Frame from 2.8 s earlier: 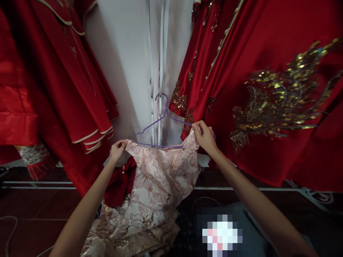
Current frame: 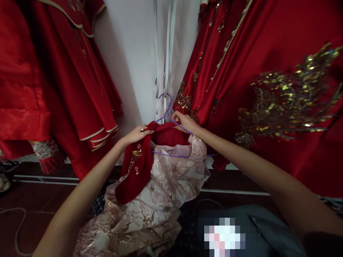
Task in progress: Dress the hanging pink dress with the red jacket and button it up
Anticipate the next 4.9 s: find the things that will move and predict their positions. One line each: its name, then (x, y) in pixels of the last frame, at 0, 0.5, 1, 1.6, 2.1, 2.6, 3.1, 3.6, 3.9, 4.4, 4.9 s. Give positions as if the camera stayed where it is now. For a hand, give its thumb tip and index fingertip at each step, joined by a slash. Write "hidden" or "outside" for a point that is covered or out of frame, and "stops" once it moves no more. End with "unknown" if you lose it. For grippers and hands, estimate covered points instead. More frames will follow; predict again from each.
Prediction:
red jacket with flower buttons: (140, 156) (151, 145) (158, 146) (167, 143) (167, 157) (167, 158) (166, 158) stops
left hand: (153, 132)/(153, 135) (152, 132)/(154, 136) (155, 135)/(155, 139) (144, 140)/(143, 138) (168, 154)/(169, 148) (165, 154)/(165, 153) (168, 155)/(168, 155) (168, 156)/(168, 155) (167, 154)/(170, 152) (150, 174)/(151, 166) (162, 177)/(164, 169)
right hand: (174, 126)/(174, 120) (218, 126)/(216, 121) (196, 132)/(198, 131) (191, 154)/(193, 150) (172, 149)/(172, 147) (171, 153)/(170, 148) (172, 151)/(169, 147) (171, 153)/(170, 146) (171, 153)/(170, 143) (163, 178)/(165, 167) (169, 171)/(170, 167)

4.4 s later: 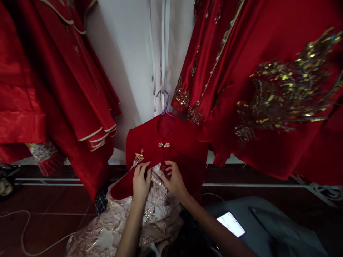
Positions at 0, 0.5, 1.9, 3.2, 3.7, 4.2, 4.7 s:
left hand: (150, 171)/(151, 163) (162, 172)/(163, 165) (147, 159)/(145, 154) (159, 181)/(153, 169) (157, 177)/(151, 174) (155, 181)/(151, 179) (154, 179)/(153, 174)
right hand: (163, 174)/(165, 163) (169, 167)/(170, 163) (150, 157)/(151, 152) (170, 185)/(165, 179) (168, 180)/(170, 178) (170, 174)/(173, 175) (160, 174)/(161, 175)

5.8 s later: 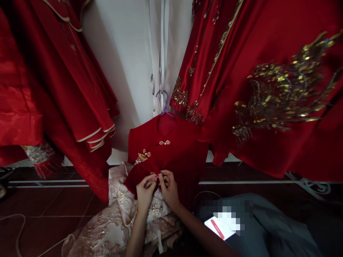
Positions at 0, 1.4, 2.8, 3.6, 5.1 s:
left hand: (156, 181)/(155, 176) (156, 182)/(156, 178) (155, 182)/(155, 177) (156, 182)/(155, 180) (163, 147)/(162, 143)
right hand: (161, 177)/(161, 174) (159, 177)/(161, 175) (159, 181)/(159, 176) (160, 180)/(159, 177) (168, 175)/(170, 178)

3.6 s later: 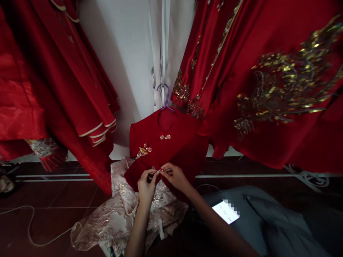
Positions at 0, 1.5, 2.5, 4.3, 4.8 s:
pink brocade dress: (133, 211) (133, 211) (133, 211) (160, 179) (160, 182)
red jacket with flower buttons: (166, 150) (169, 143) (168, 144) hidden (122, 159)
left hand: (158, 174)/(157, 173) (164, 141)/(164, 137) (168, 140)/(167, 138) unknown
right hand: (161, 172)/(161, 170) (170, 168)/(172, 170) (174, 175)/(173, 175) (202, 124)/(202, 129) (201, 124)/(198, 124)

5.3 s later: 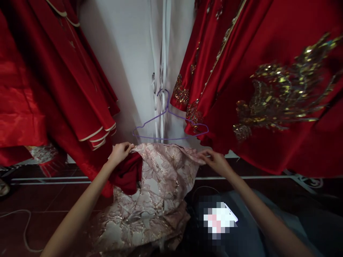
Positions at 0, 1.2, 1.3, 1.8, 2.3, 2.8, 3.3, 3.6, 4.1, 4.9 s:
left hand: (135, 146)/(134, 147) (172, 144)/(169, 147) (172, 145)/(170, 147) (173, 145)/(171, 148) (149, 141)/(149, 141) (131, 139)/(133, 138) (132, 138)/(131, 138) (133, 139)/(132, 140) (128, 141)/(128, 141) (140, 129)/(141, 128)
right hand: (201, 155)/(200, 155) (213, 132)/(212, 131) (210, 130)/(209, 129) (212, 124)/(209, 123) (199, 123)/(199, 123) (199, 121)/(200, 123) (199, 122)/(200, 123) (199, 122)/(200, 123) (200, 120)/(201, 122) (196, 124)/(197, 125)

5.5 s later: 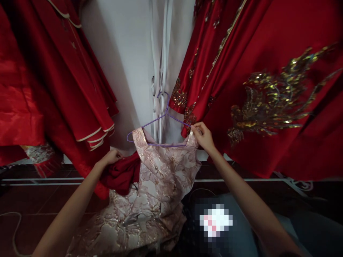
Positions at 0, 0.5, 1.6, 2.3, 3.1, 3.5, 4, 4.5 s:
red jacket with flower buttons: (122, 173) (126, 163) (139, 161) (139, 159) (136, 155) (139, 154) (146, 149) (146, 143)
left hand: (124, 157)/(121, 156) (132, 122)/(132, 126) (153, 119)/(153, 119) (148, 128)/(145, 128) (148, 131)/(151, 133) (150, 129)/(150, 133) (149, 128)/(147, 131) (146, 130)/(145, 130)
right hand: (192, 128)/(193, 129) (193, 130)/(195, 132) (195, 132)/(199, 135) (184, 129)/(187, 134) (160, 136)/(157, 144) unknown

